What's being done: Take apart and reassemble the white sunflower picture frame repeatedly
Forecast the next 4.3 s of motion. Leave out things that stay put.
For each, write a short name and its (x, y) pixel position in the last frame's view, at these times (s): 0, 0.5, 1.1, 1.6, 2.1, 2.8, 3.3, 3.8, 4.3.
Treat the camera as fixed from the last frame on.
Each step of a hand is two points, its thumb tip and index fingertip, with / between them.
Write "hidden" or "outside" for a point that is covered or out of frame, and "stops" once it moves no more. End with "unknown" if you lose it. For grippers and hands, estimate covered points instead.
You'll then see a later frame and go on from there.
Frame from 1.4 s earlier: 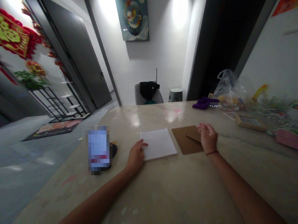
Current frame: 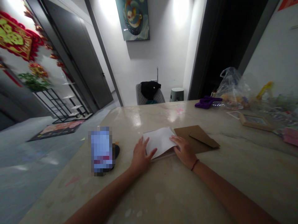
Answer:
sunflower picture: (160, 141) (161, 141) (161, 139) (159, 137) (162, 154) (159, 139) (160, 139) (165, 140) (160, 139)
left hand: (155, 150)/(149, 139) (148, 150)/(151, 142) (146, 145)/(148, 145) (148, 144)/(146, 148) (135, 137)/(146, 138) (147, 142)/(147, 141) (146, 142)/(146, 144) (149, 142)/(151, 146) (147, 141)/(146, 145)
right hand: (176, 147)/(168, 139) (180, 143)/(172, 138) (175, 140)/(173, 140) (174, 139)/(173, 139) (176, 143)/(174, 144) (173, 141)/(172, 141) (175, 140)/(174, 136) (179, 135)/(178, 133) (175, 138)/(175, 138)

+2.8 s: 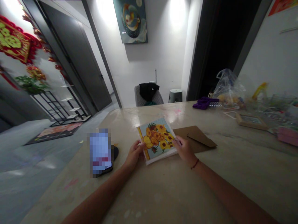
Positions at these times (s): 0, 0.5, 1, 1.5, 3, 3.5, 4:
sunflower picture: (157, 140) (159, 140) (164, 140) (159, 140) (159, 144) (159, 144) hidden
brown backing board with stand: (193, 139) (193, 139) (193, 139) (193, 139) (192, 140) (191, 132) (157, 144)
left hand: (146, 143)/(146, 142) (145, 143)/(144, 146) (148, 143)/(150, 147) (145, 142)/(145, 146) (144, 145)/(142, 140) stops
right hand: (171, 141)/(171, 142) (173, 141)/(172, 137) (177, 136)/(176, 134) (173, 139)/(174, 139) (190, 138)/(193, 131) (195, 132)/(194, 129) (160, 137)/(161, 138)

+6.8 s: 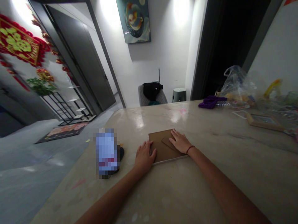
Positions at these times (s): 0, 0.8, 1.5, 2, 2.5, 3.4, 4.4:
white picture frame: (166, 146) (166, 146) (168, 143) (164, 135) (164, 134) (173, 147) (162, 132)
brown backing board with stand: (165, 145) (165, 145) (168, 142) (163, 134) (164, 133) (173, 146) (164, 130)
left hand: (155, 150)/(152, 142) (163, 158)/(152, 142) (158, 156)/(153, 144) (151, 147)/(151, 142) (146, 144)/(143, 134) (167, 163)/(163, 147) (154, 145)/(153, 140)
right hand: (169, 138)/(171, 131) (170, 139)/(171, 133) (178, 156)/(178, 139) (179, 144)/(176, 135) (188, 140)/(187, 128) (176, 145)/(179, 141) (177, 143)/(174, 139)

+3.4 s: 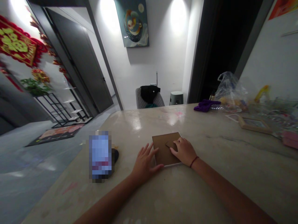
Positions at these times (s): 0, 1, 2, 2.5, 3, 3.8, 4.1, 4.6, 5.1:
white picture frame: (169, 150) (158, 135) (161, 144) (160, 140) (160, 139) (160, 139) (160, 139) (160, 135) (161, 137)
sunflower picture: hidden hidden (161, 144) (160, 140) (160, 139) (160, 139) (160, 139) (160, 135) (161, 137)
brown backing board with stand: (168, 149) (159, 133) hidden hidden hidden hidden hidden hidden hidden
left hand: (161, 166)/(158, 150) (149, 148)/(149, 143) (156, 156)/(145, 143) (150, 153)/(149, 146) (145, 147)/(138, 158) (140, 142)/(140, 162) (145, 146)/(143, 145) (148, 149)/(144, 141) (152, 154)/(143, 138)
right hand: (172, 148)/(174, 144) (172, 146)/(169, 142) (176, 146)/(174, 144) (171, 150)/(170, 144) (176, 142)/(184, 152) (185, 134)/(188, 152) (176, 141)/(178, 143) (174, 144)/(174, 138) (173, 147)/(175, 143)

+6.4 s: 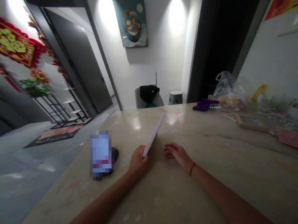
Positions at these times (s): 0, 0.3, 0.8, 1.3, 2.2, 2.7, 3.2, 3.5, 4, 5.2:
white picture frame: (154, 136) (146, 142) (152, 143) (164, 146) (162, 144) (162, 143) (164, 142) (162, 145) (161, 149) (175, 144)
brown backing board with stand: hidden (146, 142) (152, 142) (164, 146) (162, 143) (163, 142) (165, 141) (162, 144) (161, 148) (156, 144)
left hand: (150, 150)/(151, 151) (154, 154)/(153, 151) (158, 155)/(159, 152) (149, 146)/(153, 148) (148, 148)/(152, 152) (149, 147)/(152, 150) (153, 160)/(148, 139) (147, 147)/(146, 142) (141, 142)/(138, 139) (144, 144)/(142, 146)
right hand: (166, 147)/(166, 147) (166, 147)/(165, 145) (168, 146)/(168, 138) (179, 138)/(177, 135) (178, 141)/(177, 135) (178, 140)/(177, 135) (180, 140)/(179, 135) (177, 141)/(176, 136) (177, 142)/(175, 138) (177, 143)/(175, 140)

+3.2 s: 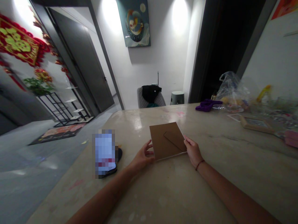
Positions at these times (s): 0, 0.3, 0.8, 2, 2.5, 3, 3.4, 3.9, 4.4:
white picture frame: (168, 142) (165, 145) (165, 149) (178, 144) (181, 144) (182, 145) (181, 146) (181, 146) (175, 149)
sunflower picture: hidden hidden hidden (179, 143) (180, 144) (181, 145) (180, 146) (181, 145) (175, 149)
brown backing board with stand: (168, 141) (165, 144) (164, 148) (159, 144) (157, 145) (155, 147) (149, 148) (146, 145) (161, 138)
left hand: (156, 159)/(152, 139) (151, 147)/(149, 142) (144, 141)/(142, 138) (147, 144)/(145, 145) (145, 143)/(143, 145) (142, 145)/(140, 147) (135, 148)/(135, 148) (132, 144)/(131, 138) unknown
right hand: (184, 140)/(182, 135) (181, 141)/(179, 136) (180, 142)/(178, 138) (181, 143)/(179, 140) (187, 144)/(184, 143) (192, 143)/(189, 141) (192, 143)/(189, 142) (194, 143)/(190, 142) (182, 141)/(180, 142)

